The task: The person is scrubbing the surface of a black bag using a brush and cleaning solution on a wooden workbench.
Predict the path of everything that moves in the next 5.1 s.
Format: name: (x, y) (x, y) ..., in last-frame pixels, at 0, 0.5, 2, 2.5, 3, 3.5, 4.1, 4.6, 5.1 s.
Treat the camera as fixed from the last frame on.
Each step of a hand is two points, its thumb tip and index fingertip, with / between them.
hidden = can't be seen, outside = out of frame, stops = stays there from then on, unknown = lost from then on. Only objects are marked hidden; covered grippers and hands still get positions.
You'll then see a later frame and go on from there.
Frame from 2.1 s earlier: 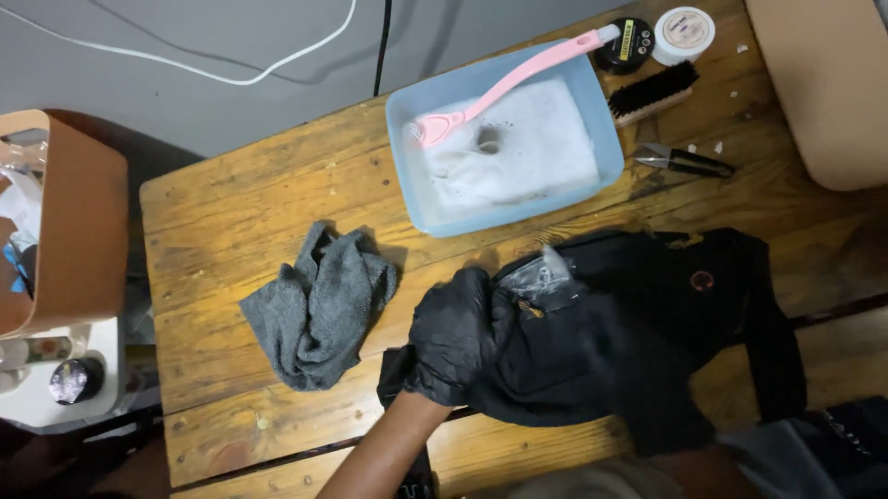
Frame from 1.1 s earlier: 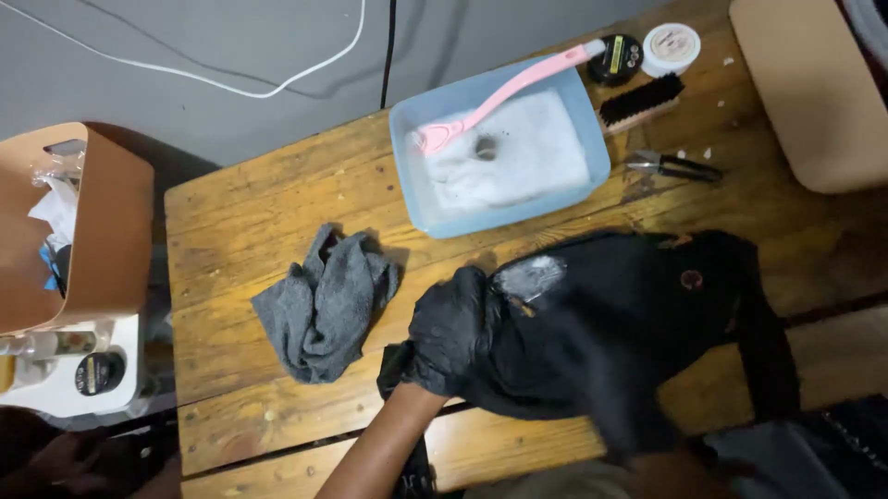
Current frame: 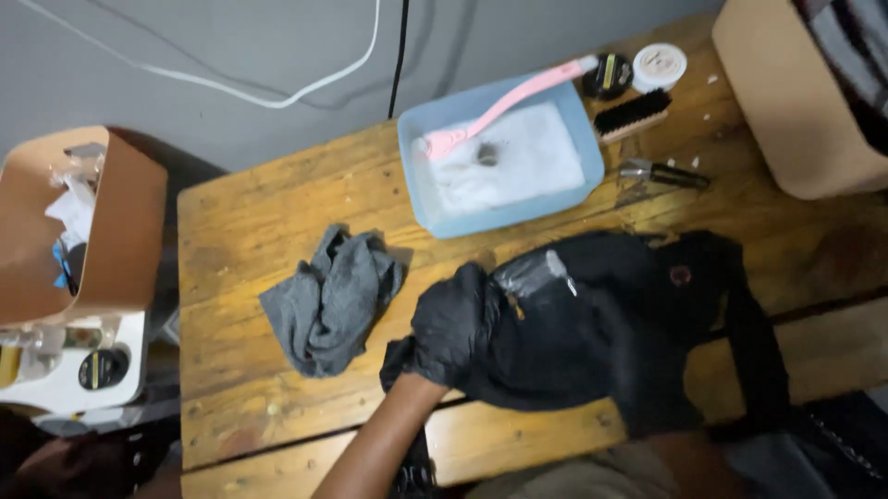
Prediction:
black waist bag: (576, 319) (562, 320) (549, 316) (543, 317) (541, 320) stops
clear toothbrush: (568, 280) hidden (514, 145) (547, 256) (537, 268) (528, 262) (542, 267) (552, 260) (530, 262)
left hand: (503, 288)/(488, 288) (474, 283)/(469, 287) (461, 281)/(453, 248) (451, 273)/(442, 272) (451, 275)/(445, 273) (461, 275)/(452, 274) (461, 274)/(451, 276) (464, 278)/(454, 271) (469, 288)/(458, 277)
right hand: (585, 309)/(578, 301) (607, 278)/(592, 244) (528, 145)/(522, 129) (577, 249)/(559, 240) (569, 265)/(558, 260) (550, 266)/(541, 254) (568, 258)/(558, 256) (571, 265)/(562, 260) (536, 266)/(539, 254)

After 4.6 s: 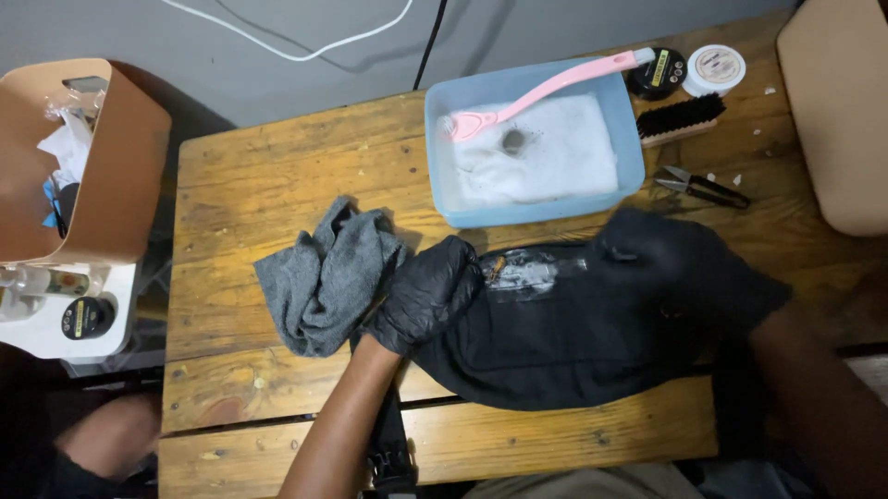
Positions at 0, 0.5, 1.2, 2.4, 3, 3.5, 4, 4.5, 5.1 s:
clear toothbrush: (572, 265) (546, 263) (575, 259) (542, 264) (566, 288) (542, 287) (548, 279) (584, 289) (571, 253)
right hand: (593, 273)/(582, 266) (553, 269)/(557, 256) (608, 262)/(594, 257) (551, 275)/(554, 260) (576, 285)/(577, 258) (566, 298)/(550, 285) (573, 287)/(567, 284) (627, 272)/(609, 265) (592, 260)/(580, 246)

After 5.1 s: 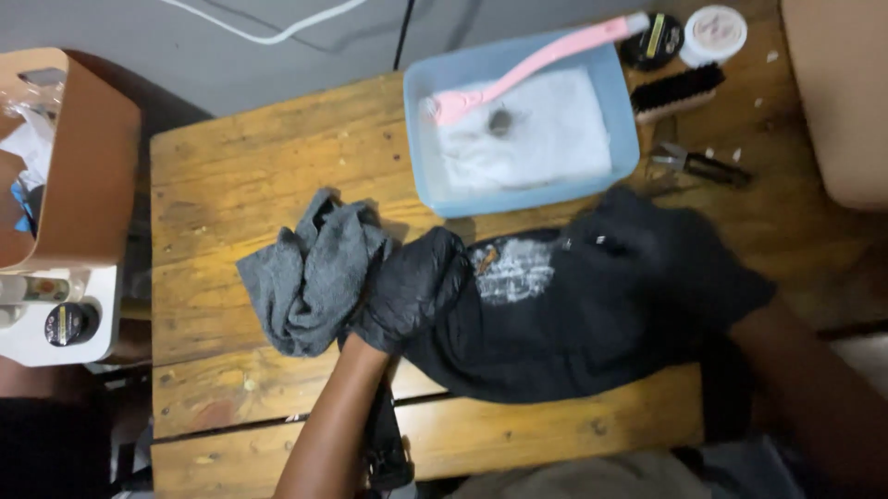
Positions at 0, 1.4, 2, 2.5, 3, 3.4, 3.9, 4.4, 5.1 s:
clear toothbrush: (562, 245) (540, 276) (550, 286) (509, 269) (513, 266) (528, 259) (559, 271) (569, 265) (529, 120)
left hand: (462, 261)/(449, 260) (482, 271)/(461, 267) (474, 272)/(453, 264) (475, 283)/(457, 269) (468, 288)/(454, 270) (469, 278)/(455, 267) (483, 278)/(463, 270) (476, 274)/(458, 261) (460, 263)/(440, 246)
right hand: (584, 252)/(572, 237) (591, 324)/(577, 293) (554, 307)/(543, 303) (523, 319)/(536, 283) (526, 334)/(529, 298) (537, 328)/(537, 288) (571, 310)/(563, 333) (643, 300)/(595, 283) (560, 123)/(563, 109)

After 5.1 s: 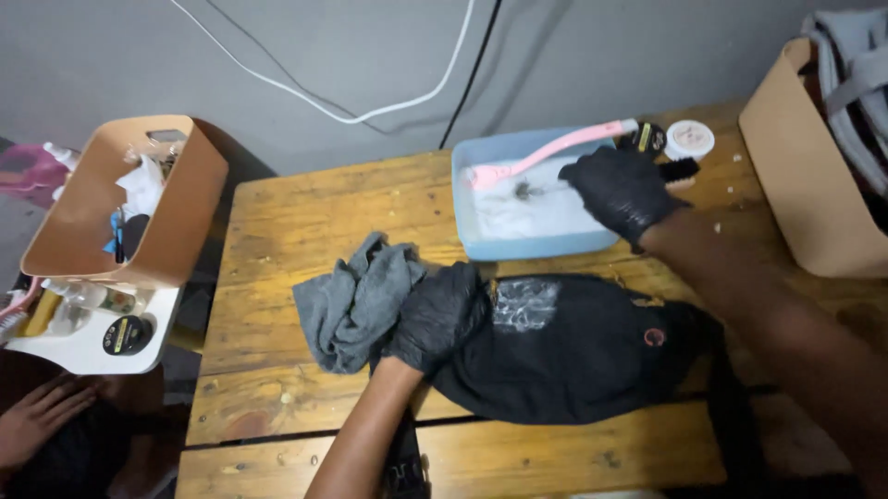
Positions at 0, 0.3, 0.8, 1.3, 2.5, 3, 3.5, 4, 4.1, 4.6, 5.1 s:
clear toothbrush: (551, 187) (565, 179) (591, 302) (588, 291) (582, 307) (584, 319) (584, 306) (580, 285) (581, 296) (576, 309) (563, 303)
left hand: (491, 295)/(474, 280) (497, 295)/(482, 263) (546, 348)/(504, 270) (538, 352)/(498, 267) (539, 349)/(500, 263) (534, 346)/(502, 266) (539, 353)/(500, 266) (535, 354)/(498, 267) (537, 352)/(498, 267) (528, 339)/(499, 269) (540, 335)/(499, 267)
right hand: (576, 191)/(578, 181) (601, 166)/(588, 161) (633, 300)/(616, 295) (630, 280)/(606, 277) (618, 297)/(612, 298) (623, 317)/(605, 299) (623, 305)/(618, 307) (636, 316)/(606, 295) (620, 304)/(607, 292) (592, 312)/(577, 279) (579, 316)/(568, 282)

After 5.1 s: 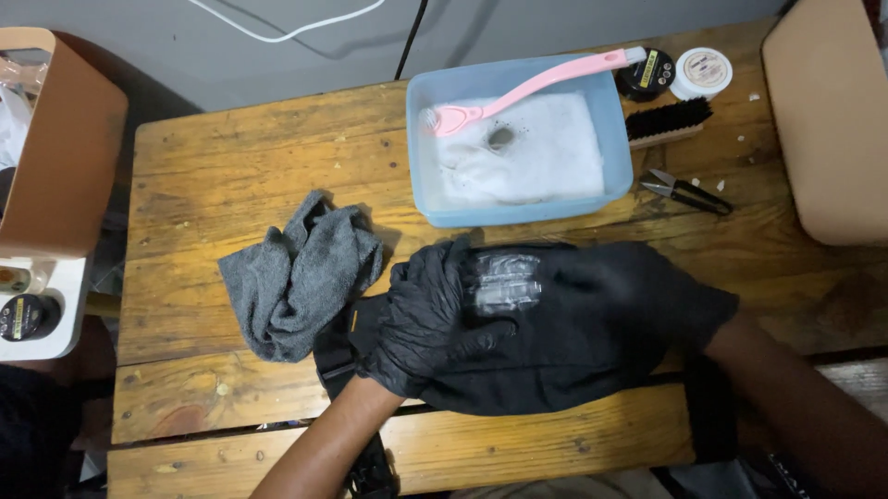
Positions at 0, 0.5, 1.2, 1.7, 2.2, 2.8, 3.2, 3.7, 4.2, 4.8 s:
clear toothbrush: (538, 277) (552, 256) (574, 245) (529, 131) (578, 256) (575, 270) (564, 295) (587, 292) (587, 280) (567, 275)
left hand: (511, 314)/(466, 235) (509, 327)/(462, 235) (506, 331)/(463, 235) (545, 273)/(531, 229) (547, 320)/(517, 226) (517, 292)/(518, 229) (535, 315)/(520, 233) (545, 331)/(518, 236) (545, 329)/(519, 240) (534, 315)/(524, 241)
right hand: (557, 295)/(546, 252) (568, 289)/(567, 259) (617, 255)/(605, 239) (542, 126)/(557, 109) (626, 268)/(607, 248) (609, 296)/(586, 274) (614, 294)/(581, 271) (636, 304)/(609, 284) (624, 312)/(601, 282) (602, 299)/(589, 263)

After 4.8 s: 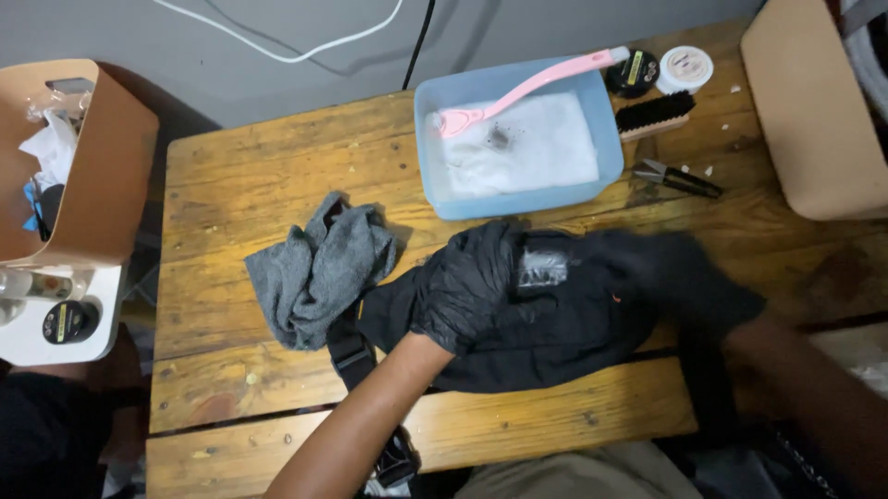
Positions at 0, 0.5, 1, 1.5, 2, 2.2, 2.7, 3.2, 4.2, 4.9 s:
clear toothbrush: (569, 262) (570, 256) (583, 278) (573, 259) (587, 253) (586, 258) (537, 115) (551, 143) (589, 255) (579, 245)
left hand: (539, 297)/(527, 229) (551, 307)/(520, 227) (552, 307)/(521, 225) (549, 312)/(521, 229) (551, 313)/(516, 234) (552, 311)/(522, 231) (547, 314)/(519, 229) (532, 306)/(510, 217) (550, 308)/(525, 222) (515, 260)/(519, 227)
right hand: (603, 282)/(588, 250) (601, 275)/(584, 245) (631, 290)/(611, 259) (602, 280)/(584, 244) (638, 282)/(616, 252) (629, 287)/(609, 261) (563, 129)/(569, 130) (598, 148)/(581, 135) (630, 259)/(608, 253) (608, 261)/(593, 242)

